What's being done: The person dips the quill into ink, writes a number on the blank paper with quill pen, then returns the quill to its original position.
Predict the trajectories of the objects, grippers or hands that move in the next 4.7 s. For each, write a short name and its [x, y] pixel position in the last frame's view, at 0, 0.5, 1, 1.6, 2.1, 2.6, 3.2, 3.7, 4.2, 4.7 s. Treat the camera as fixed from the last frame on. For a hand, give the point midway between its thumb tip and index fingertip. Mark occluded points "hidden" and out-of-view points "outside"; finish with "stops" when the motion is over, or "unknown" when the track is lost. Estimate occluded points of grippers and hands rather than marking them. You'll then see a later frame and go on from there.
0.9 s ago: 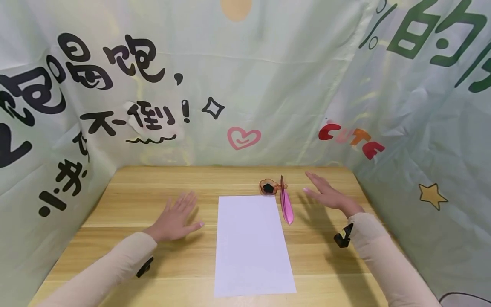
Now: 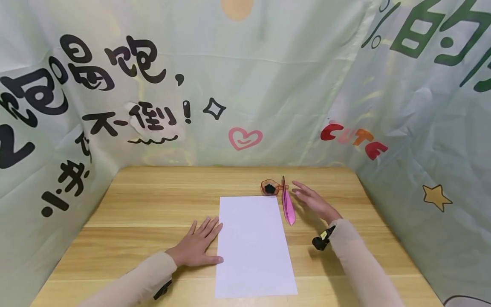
pink feather quill pen: [287, 203] [287, 203] [287, 203] [287, 203] [287, 203] [284, 203] [282, 203] [283, 204] [293, 194] [298, 189]
right hand: [299, 187] [295, 189] [293, 190] [291, 193] [291, 193] [289, 195] [288, 195] [288, 196] [292, 189] [293, 187]

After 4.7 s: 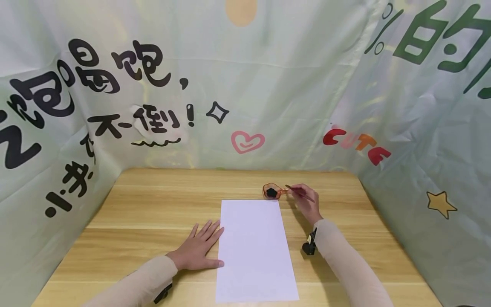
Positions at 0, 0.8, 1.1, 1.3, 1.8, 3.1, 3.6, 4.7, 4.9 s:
pink feather quill pen: [300, 193] [309, 193] [309, 193] [308, 193] [308, 195] [294, 180] [290, 178] [287, 181] [287, 180]
right hand: [295, 191] [296, 185] [295, 188] [294, 190] [293, 190] [283, 188] [281, 187] stops

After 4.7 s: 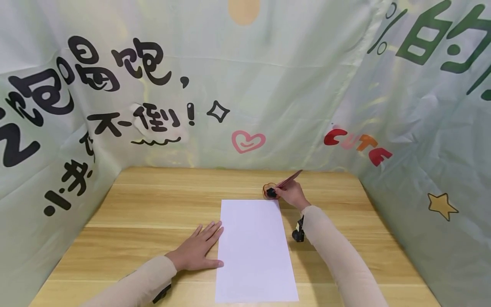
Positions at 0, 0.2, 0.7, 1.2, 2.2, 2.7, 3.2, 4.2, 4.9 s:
pink feather quill pen: [288, 181] [287, 180] [286, 179] [285, 179] [288, 179] [294, 182] [292, 194] [285, 208] [286, 204]
right hand: [280, 190] [279, 190] [279, 190] [279, 190] [280, 189] [282, 191] [278, 203] [272, 214] [274, 209]

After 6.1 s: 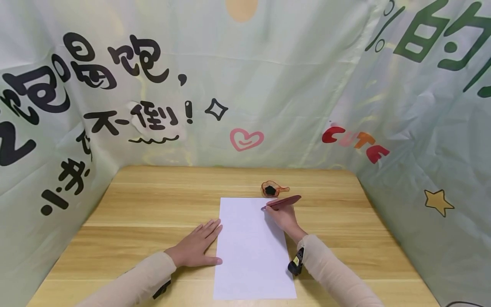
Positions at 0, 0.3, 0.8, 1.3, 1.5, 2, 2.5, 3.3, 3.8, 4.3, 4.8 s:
pink feather quill pen: [282, 202] [279, 203] [276, 205] [270, 212] [267, 215] [265, 225] [266, 235] [278, 242] [287, 241] [294, 237] [300, 228]
right hand: [272, 207] [269, 207] [263, 210] [257, 218] [254, 223] [250, 233] [250, 247] [264, 261] [274, 260] [280, 255] [284, 241]

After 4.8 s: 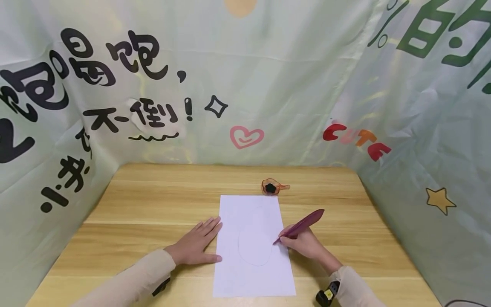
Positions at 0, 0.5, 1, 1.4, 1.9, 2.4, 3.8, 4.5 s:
pink feather quill pen: [300, 226] [296, 218] [285, 215] [271, 218] [265, 222] [263, 223] [298, 198] [307, 197]
right hand: [284, 239] [282, 229] [270, 226] [257, 231] [251, 235] [250, 238] [277, 198] [297, 188]

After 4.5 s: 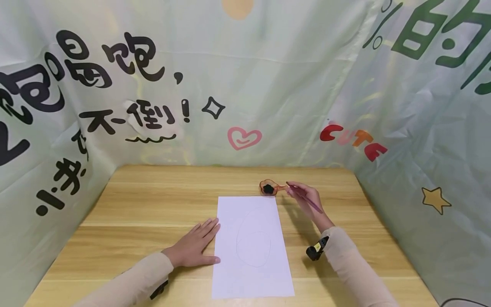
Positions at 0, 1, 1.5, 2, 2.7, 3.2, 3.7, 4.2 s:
pink feather quill pen: [305, 198] [297, 208] [294, 208] [290, 208] stops

